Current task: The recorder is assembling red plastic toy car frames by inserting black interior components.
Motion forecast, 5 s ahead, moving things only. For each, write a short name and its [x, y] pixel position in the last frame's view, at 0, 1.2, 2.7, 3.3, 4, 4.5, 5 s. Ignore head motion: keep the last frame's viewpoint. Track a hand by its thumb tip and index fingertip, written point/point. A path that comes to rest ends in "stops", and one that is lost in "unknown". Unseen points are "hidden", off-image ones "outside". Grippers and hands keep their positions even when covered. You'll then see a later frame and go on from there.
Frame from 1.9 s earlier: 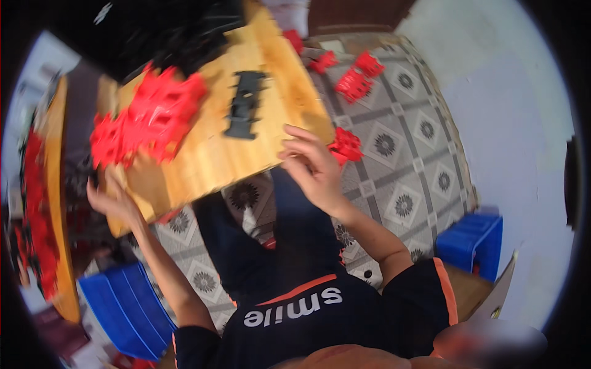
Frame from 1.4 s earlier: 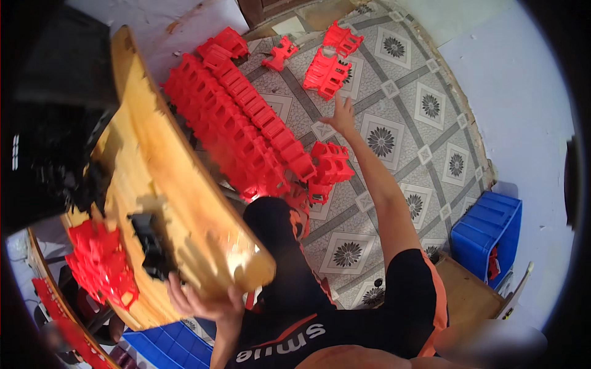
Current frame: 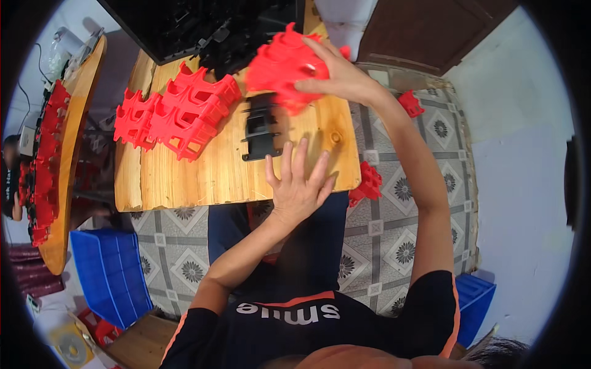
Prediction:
red plastic car frame: [411, 103] [413, 104] [373, 91] outside [244, 28] stops
red plastic car frame: [367, 89] [367, 89] [370, 90] outside hidden hidden hidden
red plastic car frame: [366, 184] [366, 184] [366, 184] [366, 190] [367, 197] [369, 209] [402, 204]
red plastic car frame: [369, 179] [369, 179] hidden hidden [370, 189] [373, 206] [415, 193]
red plastic car frame: [371, 173] [371, 173] hidden hidden [374, 180] [379, 202] [431, 185]
left hand: [330, 176]/[323, 151] [349, 182]/[334, 145] [350, 194]/[336, 156] [354, 180]/[352, 140] [350, 173]/[342, 135] [348, 166]/[351, 133] [364, 183]/[363, 139]
right hand: [299, 86]/[305, 41] [404, 111]/[419, 106] [370, 91]/[376, 89] [262, 18]/outside [358, 189]/[380, 184] [357, 209]/[379, 218] [396, 209]/[415, 201]

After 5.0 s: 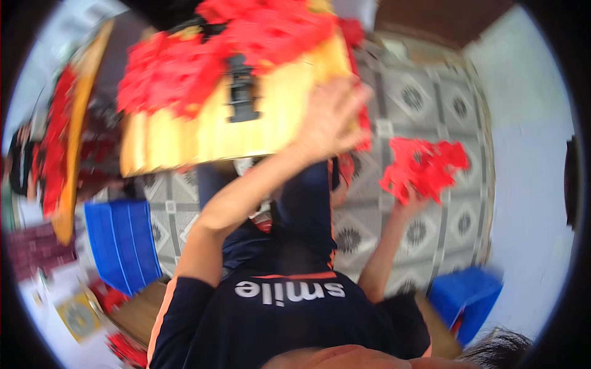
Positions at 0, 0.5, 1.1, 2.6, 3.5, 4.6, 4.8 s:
black plastic car chassis: [242, 89] [242, 89] [242, 89] [242, 89] [236, 95] [190, 149] [173, 185]
red plastic car frame: [411, 175] [156, 184] [142, 158] [132, 180] [185, 196] [171, 188] [171, 195]
red plastic car frame: [427, 166] [164, 151] [152, 129] [137, 134] [149, 132] stops
red plastic car frame: [443, 159] [164, 130] [148, 106] [129, 114] [131, 125] stops
stack of red car frames: [189, 78] [189, 78] [184, 66] [182, 52] stops
left hand: [364, 143]/[361, 94] [179, 172]/[138, 174] [144, 150]/[128, 148] [133, 189]/[117, 182] [160, 209]/[173, 168] [164, 201]/[154, 173] [164, 204]/[153, 173]
right hand: [405, 182]/[426, 175] [191, 156]/[186, 126] [223, 79]/[187, 55] [143, 142]/[116, 128] [244, 98]/[240, 86] [205, 160]/[213, 146] [190, 200]/[193, 188]

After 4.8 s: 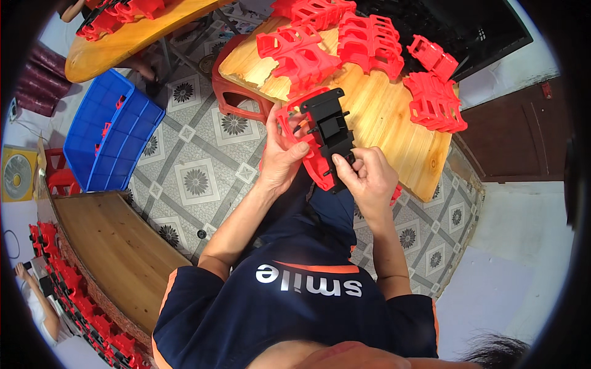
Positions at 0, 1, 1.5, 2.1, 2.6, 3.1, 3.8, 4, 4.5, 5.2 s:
black plastic car chassis: [331, 137] [249, 95] [72, 263] [76, 52] [68, 45] [71, 31] [74, 24] [74, 24] [74, 24] hidden
red plastic car frame: [309, 140] [244, 96] [77, 259] [86, 60] [72, 51] [75, 36] [81, 28] [81, 28] [81, 28] hidden
row of red and black toy cars: hidden hidden hidden [120, 1] outside outside outside outside hidden hidden
left hand: [307, 144]/[279, 102] [242, 118]/[192, 89] [68, 270]/[71, 273] [64, 56]/[69, 51] [108, 28]/[89, 20] [98, 16]/[90, 11] outside outside outside [259, 61]/[240, 44]
right hand: [334, 160]/[354, 156] [283, 136]/[288, 90] [190, 141]/[178, 115] [322, 138]/[306, 113] outside outside outside outside outside [304, 83]/[318, 57]

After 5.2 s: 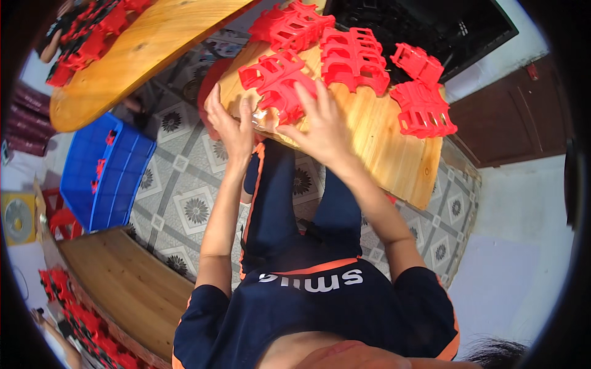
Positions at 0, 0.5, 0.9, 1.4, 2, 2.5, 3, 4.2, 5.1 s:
red plastic car frame: [288, 97] [296, 129] [369, 117] [308, 148] [295, 173] [312, 172] [300, 158] [296, 173] [259, 96]
red plastic car frame: [272, 70] [301, 99] [293, 65] [281, 72] stops
black plastic car chassis: hidden hidden hidden hidden [402, 96] [370, 137] [330, 153] [297, 168] [257, 93]
left hand: [249, 97]/[228, 80] [289, 91]/[288, 83] [321, 84]/[307, 44] [277, 158]/[299, 120] [263, 171]/[287, 137] [287, 166]/[297, 151] [287, 163]/[279, 135] [266, 134]/[272, 119] [296, 130]/[223, 81]
right hand: [297, 115]/[309, 87] [342, 108]/[337, 97] [377, 138]/[377, 123] [373, 6]/[381, 5] [423, 99]/[410, 93] [379, 124]/[374, 116] [345, 173]/[359, 164] [288, 134]/[286, 121] [292, 118]/[292, 76]

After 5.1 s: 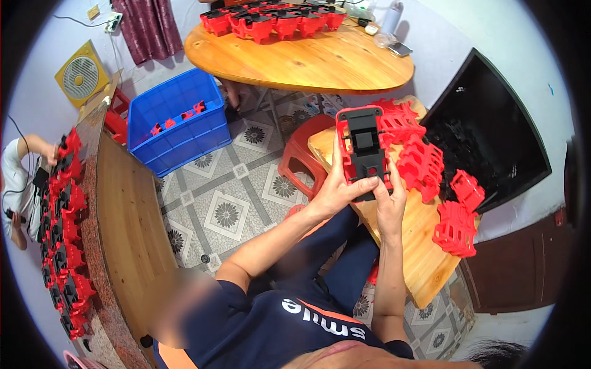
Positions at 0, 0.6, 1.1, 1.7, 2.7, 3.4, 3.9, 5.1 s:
red plastic car frame: [363, 152] [225, 31] hidden hidden hidden hidden hidden hidden
red plastic car frame: [371, 150] [371, 150] [372, 149] [370, 162] [349, 216] [344, 224] [355, 224] [355, 35]
black plastic car chassis: [365, 149] [226, 17] hidden hidden hidden hidden hidden hidden
black plastic car chassis: hidden hidden hidden hidden [414, 220] [367, 220] [371, 221] [355, 22]
left hand: [380, 182]/[349, 129] [234, 20]/[234, 18] [349, 130]/[334, 110] [359, 156]/[355, 140] [341, 204]/[334, 196] [344, 198]/[347, 193] [360, 200]/[361, 188] [337, 84]/[326, 72]
right hand: [377, 177]/[386, 154] [373, 241]/[371, 232] [361, 167]/[372, 157] [451, 185]/[457, 181] [404, 237]/[412, 229] [361, 246]/[366, 230] [376, 198]/[382, 190] [374, 25]/[374, 33]

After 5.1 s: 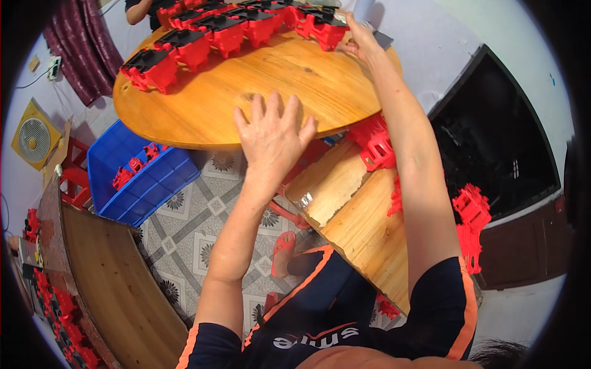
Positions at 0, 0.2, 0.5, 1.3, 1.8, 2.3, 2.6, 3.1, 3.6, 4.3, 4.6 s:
stack of red car frames: [420, 190] [420, 190] [418, 187] [408, 206] [403, 195] [407, 201] stops
black plastic car chassis: [321, 16] hidden hidden hidden hidden [333, 18] stops
red plastic car frame: hidden hidden hidden [425, 217] [429, 226] [381, 236] [353, 244] [361, 254] [360, 267] [363, 189] [337, 102]
black plastic car chassis: hidden hidden hidden hidden hidden [442, 187] [430, 175] [387, 261] [368, 266] [361, 190] [337, 80]
left hand: [309, 116]/[291, 101] [303, 116]/[288, 101] [375, 171]/[375, 149] [391, 228]/[391, 194] [389, 216]/[410, 209] [371, 238]/[369, 212] [331, 237]/[337, 212] [358, 245]/[362, 221] [367, 265]/[346, 216] [342, 170]/[322, 146] [365, 126]/[362, 82]
right hand: [344, 14]/[344, 23] [403, 55]/[393, 59] [429, 198]/[437, 182] [422, 243]/[436, 232] [426, 247]/[429, 243] [447, 185]/[444, 183] [438, 162]/[438, 160] [391, 281]/[389, 275] [400, 260]/[408, 241] [394, 224]/[392, 196] [383, 104]/[355, 111]

